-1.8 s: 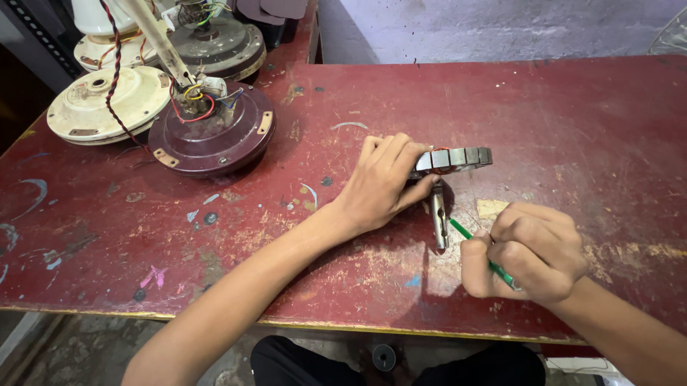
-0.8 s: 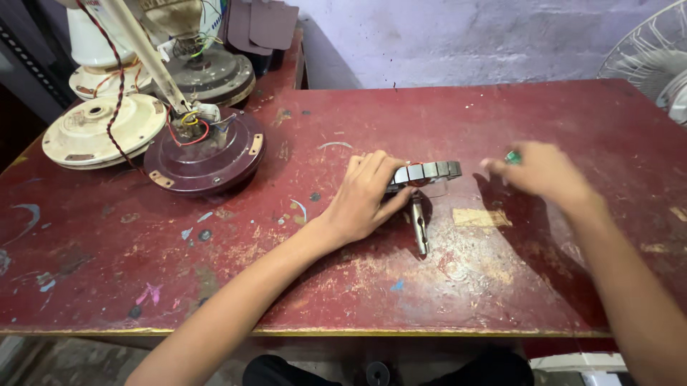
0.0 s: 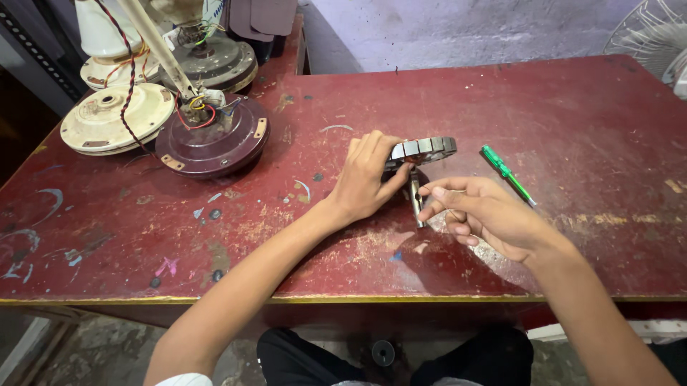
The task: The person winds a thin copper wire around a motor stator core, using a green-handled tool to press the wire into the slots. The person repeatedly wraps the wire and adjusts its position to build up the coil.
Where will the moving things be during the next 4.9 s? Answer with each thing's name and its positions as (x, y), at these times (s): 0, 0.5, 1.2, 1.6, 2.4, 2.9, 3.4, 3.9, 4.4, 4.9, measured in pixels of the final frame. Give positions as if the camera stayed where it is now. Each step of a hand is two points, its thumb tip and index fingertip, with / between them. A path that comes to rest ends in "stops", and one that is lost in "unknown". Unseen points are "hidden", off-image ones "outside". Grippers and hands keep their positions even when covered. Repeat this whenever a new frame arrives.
metal stator core with shaft: (416, 151) (417, 152) (416, 151) (417, 152) (410, 152) (416, 151) (414, 151) (401, 154) (402, 151) (411, 149)
thin copper wire: (427, 194) (447, 156) (433, 129) (423, 126) (410, 139) (413, 136) (411, 128) (402, 141) (403, 146) (400, 159)
left hand: (406, 168)/(402, 144) (409, 167)/(405, 146) (412, 165)/(404, 145) (413, 167)/(407, 138) (413, 168)/(408, 139) (414, 169)/(410, 143) (421, 164)/(402, 147) (418, 167)/(406, 140) (409, 166)/(408, 135) (389, 169)/(408, 138)
right hand: (444, 198)/(427, 195) (463, 158)/(465, 149) (454, 127)/(450, 122) (442, 121)/(439, 114) (417, 137)/(414, 138) (417, 130)/(419, 129) (417, 115)/(423, 121) (411, 132)/(414, 133) (415, 148)/(418, 147) (403, 166)/(416, 177)

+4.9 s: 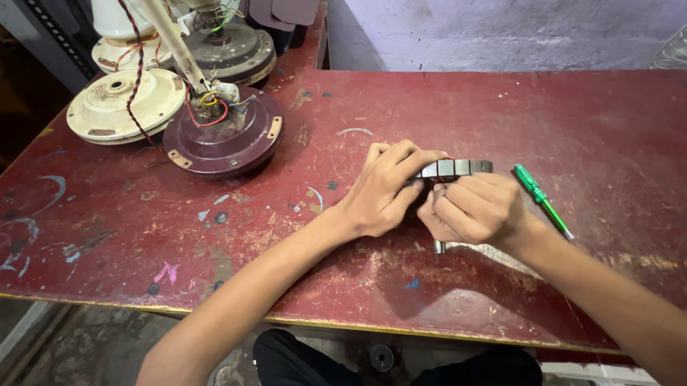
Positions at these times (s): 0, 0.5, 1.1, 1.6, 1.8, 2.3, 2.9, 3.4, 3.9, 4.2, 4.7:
green-handled screwdriver: (539, 196) (539, 196) (539, 196) (539, 196) (539, 196) (539, 196) (544, 195) (605, 139) (517, 187) (517, 186) (482, 193)
thin copper wire: (435, 186) (433, 191) (447, 183) (457, 181) (456, 180) (463, 182) (473, 221) stops
left hand: (416, 190)/(442, 157) (434, 189)/(441, 159) (431, 188)/(432, 145) (432, 188)/(433, 153) stops
right hand: (434, 188)/(447, 202) (432, 194)/(446, 212) (446, 191)/(444, 158) (440, 186)/(445, 155) (438, 197)/(446, 152) (436, 187)/(447, 157) (505, 181)/(539, 168) (667, 142)/(658, 112) (524, 203)/(556, 177) (513, 199)/(546, 175) (448, 189)/(476, 181)

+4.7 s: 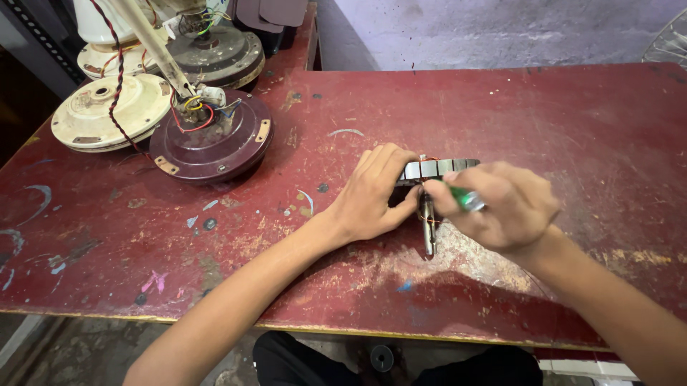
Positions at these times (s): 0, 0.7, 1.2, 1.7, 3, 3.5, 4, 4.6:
green-handled screwdriver: (463, 196) (430, 212) (542, 178) (519, 180) (585, 132) (494, 165) (472, 179) (597, 109)
thin copper wire: (435, 221) (435, 221) (435, 221) (435, 221) (435, 221) (435, 221) (448, 205) (460, 229)
left hand: (416, 194)/(417, 160) (414, 196)/(416, 162) (419, 194)/(418, 162) (420, 194)/(422, 161) (444, 193)/(436, 161) (440, 194)/(428, 157) (435, 195)/(417, 164) (436, 190)/(420, 165)
right hand: (433, 191)/(460, 183) (405, 229)/(421, 238) (558, 155)/(550, 160) (512, 159)/(514, 171) (561, 106)/(544, 133) (450, 190)/(440, 152) (431, 186)/(437, 157) (555, 56)/(531, 85)

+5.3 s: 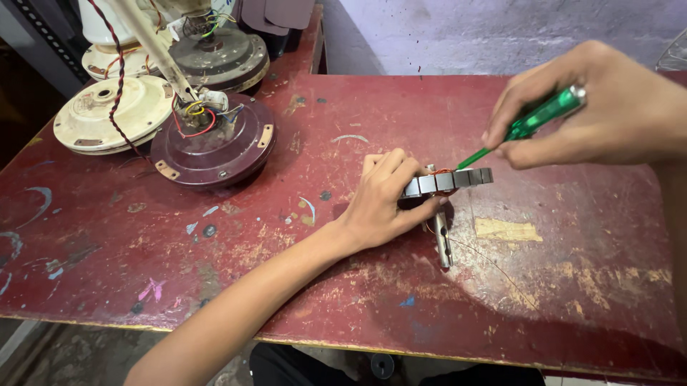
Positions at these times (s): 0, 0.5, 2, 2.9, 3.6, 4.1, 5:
green-handled screwdriver: (526, 125) (510, 144) (497, 119) (502, 152) (594, 107) (528, 261) (516, 245)
left hand: (437, 203)/(424, 180) (440, 204)/(426, 180) (453, 203)/(435, 176) (451, 203)/(440, 172) (450, 202)/(445, 170) (423, 206)/(440, 170) (423, 204)/(439, 169)
right hand: (516, 156)/(503, 143) (486, 177)/(479, 162) (468, 136)/(465, 142) (475, 160)/(471, 159) (573, 103)/(565, 102) (507, 221)/(525, 248) (486, 206)/(497, 223)

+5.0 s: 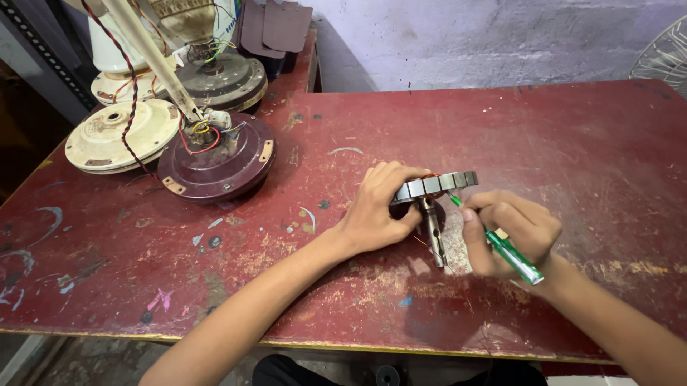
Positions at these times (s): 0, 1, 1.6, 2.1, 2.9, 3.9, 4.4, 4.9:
green-handled screwdriver: (500, 242) (497, 240) (513, 201) (484, 249) (481, 254) (456, 253) (432, 256) (446, 254)
left hand: (414, 208)/(427, 176) (415, 207)/(425, 175) (413, 207)/(422, 175) (429, 207)/(425, 177) (426, 204)/(420, 180) (405, 215)/(412, 183) stops
right hand: (471, 207)/(482, 222) (464, 203)/(480, 223) (473, 196)/(498, 201) (447, 217)/(464, 227) (459, 225)/(469, 229) (435, 223)/(444, 227) (419, 227)/(430, 233) (425, 225)/(443, 234)

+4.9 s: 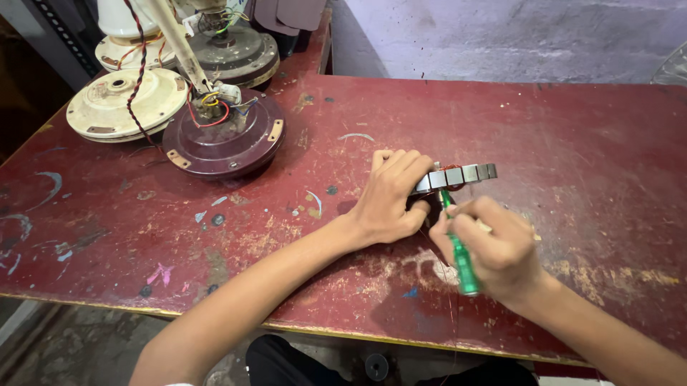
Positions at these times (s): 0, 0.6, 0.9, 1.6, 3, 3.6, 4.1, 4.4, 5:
green-handled screwdriver: (459, 249) (567, 153) (507, 176) (495, 195) stops
thin copper wire: (442, 268) (442, 268) (442, 268) (444, 190) (461, 184) (461, 188) (458, 185) stops
right hand: (441, 218)/(459, 228) (533, 155)/(552, 147) (495, 164)/(513, 161) (436, 196)/(451, 159) (450, 192)/(460, 164) (467, 192)/(463, 166) (460, 189)/(462, 165) (460, 189)/(461, 167) (444, 192)/(454, 162)

